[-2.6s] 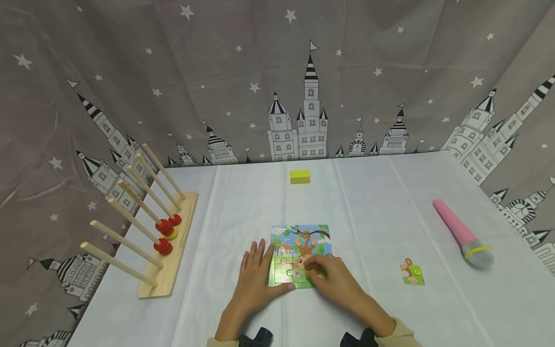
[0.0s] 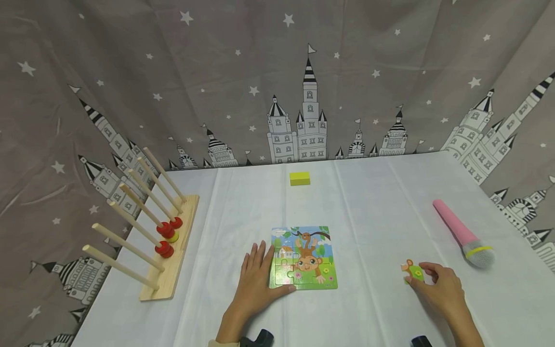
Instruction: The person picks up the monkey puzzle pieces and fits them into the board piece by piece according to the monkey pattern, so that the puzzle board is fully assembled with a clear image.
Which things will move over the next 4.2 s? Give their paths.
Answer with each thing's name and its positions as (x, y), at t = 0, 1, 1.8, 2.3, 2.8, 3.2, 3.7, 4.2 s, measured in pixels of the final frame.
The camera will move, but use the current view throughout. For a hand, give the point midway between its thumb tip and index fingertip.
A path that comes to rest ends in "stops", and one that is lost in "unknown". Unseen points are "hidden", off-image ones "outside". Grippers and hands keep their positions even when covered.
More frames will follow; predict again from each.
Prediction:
green monkey puzzle piece: (415, 272) (418, 275) (406, 275) (352, 270) (326, 263) (324, 266) (324, 269) hidden
right hand: (404, 270) (396, 269) (381, 272) (331, 272) (306, 265) (306, 263) (305, 267) unknown

